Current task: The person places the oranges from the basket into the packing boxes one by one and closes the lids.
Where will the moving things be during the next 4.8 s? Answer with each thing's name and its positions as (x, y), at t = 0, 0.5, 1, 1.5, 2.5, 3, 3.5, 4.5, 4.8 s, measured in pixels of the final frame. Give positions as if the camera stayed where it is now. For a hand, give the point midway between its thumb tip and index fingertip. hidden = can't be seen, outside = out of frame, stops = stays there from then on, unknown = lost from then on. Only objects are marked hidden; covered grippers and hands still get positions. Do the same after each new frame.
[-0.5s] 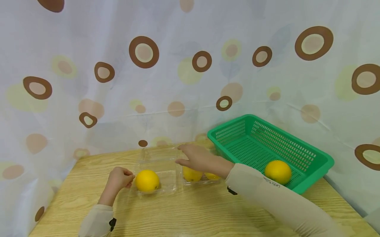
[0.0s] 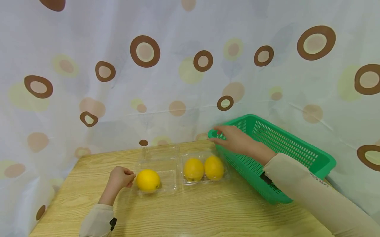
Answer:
orange: (279, 173) (279, 173) (279, 173) (279, 173) (279, 173) (274, 169) (272, 167) stops
right hand: (215, 134) (241, 131) (256, 140) (268, 159) (273, 164) (269, 162) stops

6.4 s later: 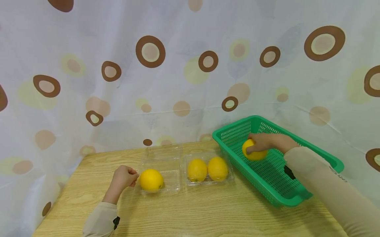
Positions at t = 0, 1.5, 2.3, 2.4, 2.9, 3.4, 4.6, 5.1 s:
orange: (255, 149) (227, 140) (206, 148) (203, 148) (192, 153) (182, 160) (168, 172) (168, 174)
right hand: (249, 146) (223, 137) (205, 145) (202, 145) (192, 151) (182, 157) (169, 171) (169, 173)

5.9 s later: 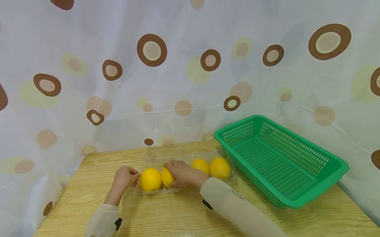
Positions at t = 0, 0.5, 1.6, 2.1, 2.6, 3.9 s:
clear plastic clamshell box: (161, 174) (161, 174) (162, 174) (162, 173) (161, 171) (161, 166)
left hand: (146, 174) (146, 173) (147, 160) (151, 158) (150, 158) (144, 148)
right hand: (172, 173) (172, 173) (182, 153) (183, 160) (184, 157) (188, 143)

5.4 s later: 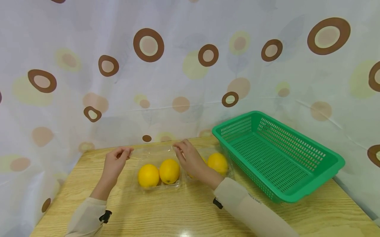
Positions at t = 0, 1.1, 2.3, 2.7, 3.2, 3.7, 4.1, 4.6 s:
clear plastic clamshell box: (158, 166) (158, 171) (159, 173) (158, 172) (157, 173) (154, 172) stops
left hand: (138, 148) (139, 165) (143, 184) (143, 184) (141, 185) (138, 185) stops
right hand: (178, 147) (180, 166) (181, 177) (184, 179) (186, 184) (179, 182) (175, 182) (175, 183)

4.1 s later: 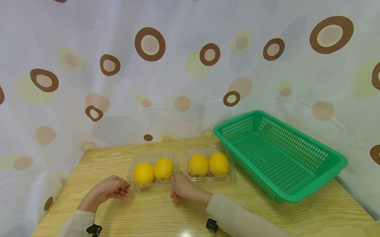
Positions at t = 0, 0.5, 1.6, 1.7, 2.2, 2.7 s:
right hand: (177, 181) (176, 183) (177, 183) (177, 184) (183, 188) unknown

